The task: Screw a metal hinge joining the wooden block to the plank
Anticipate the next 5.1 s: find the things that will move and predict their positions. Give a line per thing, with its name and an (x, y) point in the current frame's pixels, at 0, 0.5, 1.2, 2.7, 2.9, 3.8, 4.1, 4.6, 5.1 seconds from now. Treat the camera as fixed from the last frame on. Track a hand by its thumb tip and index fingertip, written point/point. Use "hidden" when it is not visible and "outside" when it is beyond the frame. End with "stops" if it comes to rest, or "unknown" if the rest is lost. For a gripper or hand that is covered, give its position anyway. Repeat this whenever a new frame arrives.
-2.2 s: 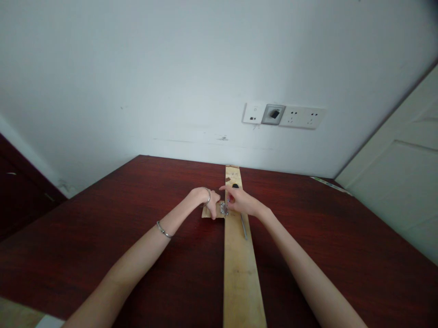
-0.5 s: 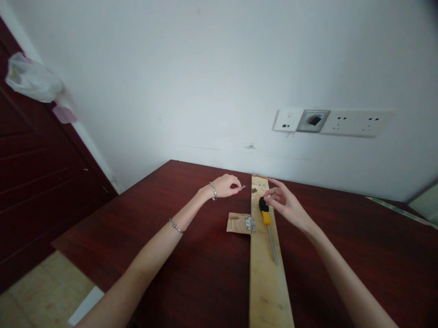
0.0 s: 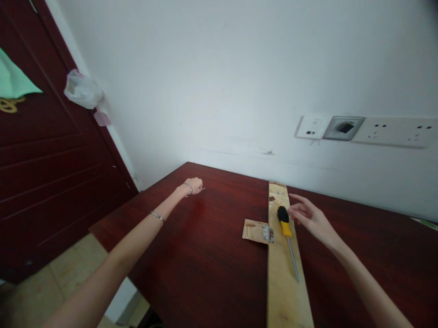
yellow and black screwdriver: (287, 233) (287, 233) (287, 233) (288, 232) (290, 230) (297, 210) (296, 209) (294, 211) (291, 210)
silver screw: (203, 189) (187, 192) hidden (194, 196) stops
left hand: (200, 190)/(200, 191) (190, 196)/(189, 192) (187, 198)/(188, 193) (254, 247)/(263, 224) stops
right hand: (290, 208)/(289, 196) (288, 211)/(289, 200) (290, 211)/(290, 199) (281, 219)/(283, 207) (286, 215)/(287, 205) (292, 211)/(305, 188) (291, 210)/(305, 188) (289, 213)/(301, 188) (283, 215)/(298, 189)

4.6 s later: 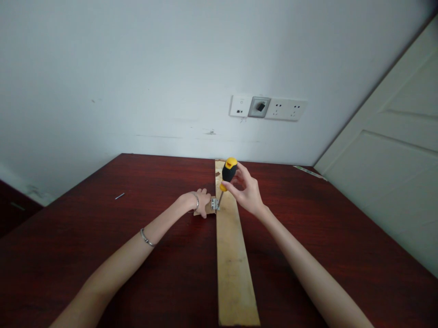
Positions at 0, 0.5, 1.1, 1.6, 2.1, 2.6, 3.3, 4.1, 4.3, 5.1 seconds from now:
right hand: (224, 184)/(231, 161) (220, 188)/(229, 162) (222, 185)/(223, 157) (225, 175)/(219, 158) (220, 178)/(216, 160) (217, 178)/(217, 162) (222, 177)/(216, 156) stops

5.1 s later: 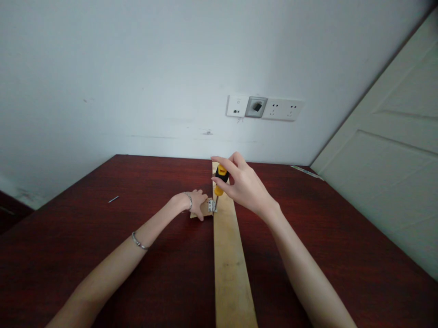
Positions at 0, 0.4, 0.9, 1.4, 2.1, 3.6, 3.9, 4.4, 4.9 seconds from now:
yellow and black screwdriver: (220, 186) (221, 186) (221, 187) (219, 187) (220, 185) hidden (237, 193) (234, 212) (231, 220)
left hand: (203, 223)/(206, 201) (202, 222)/(206, 201) (203, 222)/(206, 201) (204, 223)/(206, 201) (203, 223)/(207, 201) (202, 225)/(207, 201) (199, 223)/(205, 197) (210, 211)/(216, 205) (212, 209)/(212, 209)
right hand: (216, 179)/(213, 159) (214, 180)/(212, 165) (214, 180)/(213, 168) (214, 180)/(211, 162) (218, 179)/(215, 159) (227, 172)/(228, 145) (237, 172)/(237, 157) (228, 187)/(226, 183) (225, 191)/(224, 190)

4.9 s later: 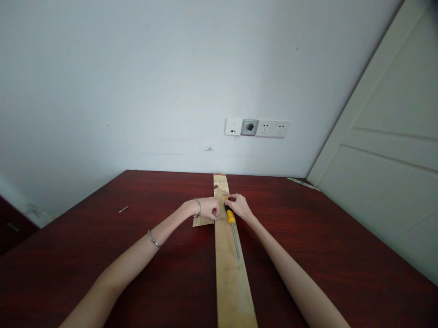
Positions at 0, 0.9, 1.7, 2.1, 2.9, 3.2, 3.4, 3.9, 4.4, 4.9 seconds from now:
silver screw: (216, 218) hidden (217, 215) (217, 214) (216, 215) (216, 216) (216, 215) (216, 215) (216, 214) (220, 205)
left hand: (214, 219)/(214, 219) (214, 218)/(214, 219) (214, 217)/(215, 215) (213, 215)/(215, 216) (213, 218)/(211, 216) (207, 223)/(210, 205) (203, 229)/(208, 206) (206, 229)/(210, 211) stops
right hand: (226, 201)/(225, 201) (223, 205)/(225, 204) (222, 207)/(224, 194) (223, 204)/(223, 193) (220, 214)/(216, 214) (218, 218)/(216, 215) (217, 220)/(215, 217) (219, 218)/(216, 220) (217, 218)/(215, 218) (219, 207)/(219, 206)

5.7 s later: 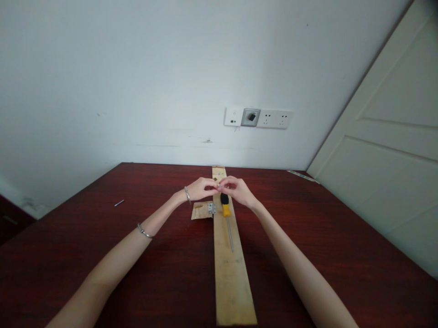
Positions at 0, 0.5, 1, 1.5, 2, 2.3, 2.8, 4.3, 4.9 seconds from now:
silver screw: (219, 188) (176, 178) (141, 194) (114, 206) (92, 216) stops
left hand: (218, 192)/(220, 193) (177, 180)/(178, 183) unknown
right hand: (219, 189)/(220, 190) (233, 183)/(232, 181) (245, 190)/(242, 188) (243, 192)/(241, 190) (243, 192)/(240, 191) (243, 192)/(240, 192) (245, 190)/(241, 190) (224, 194)/(224, 187) (221, 204)/(221, 192)

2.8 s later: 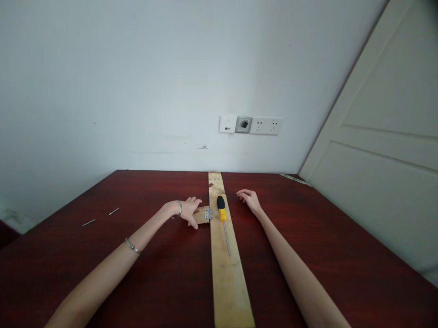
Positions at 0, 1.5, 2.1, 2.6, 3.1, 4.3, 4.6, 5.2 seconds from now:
yellow and black screwdriver: (223, 218) (223, 218) (224, 218) (229, 193) (222, 180) (220, 181) stops
left hand: (195, 232)/(201, 202) (199, 229)/(202, 208) (200, 229)/(203, 208) (202, 228)/(203, 208) (206, 231)/(207, 210) stops
right hand: (240, 194)/(237, 195) (220, 199)/(220, 192) (217, 209)/(217, 197) (226, 184)/(228, 169) (225, 177)/(234, 157) (223, 180)/(229, 159) (222, 181)/(228, 159) (220, 183)/(225, 162)

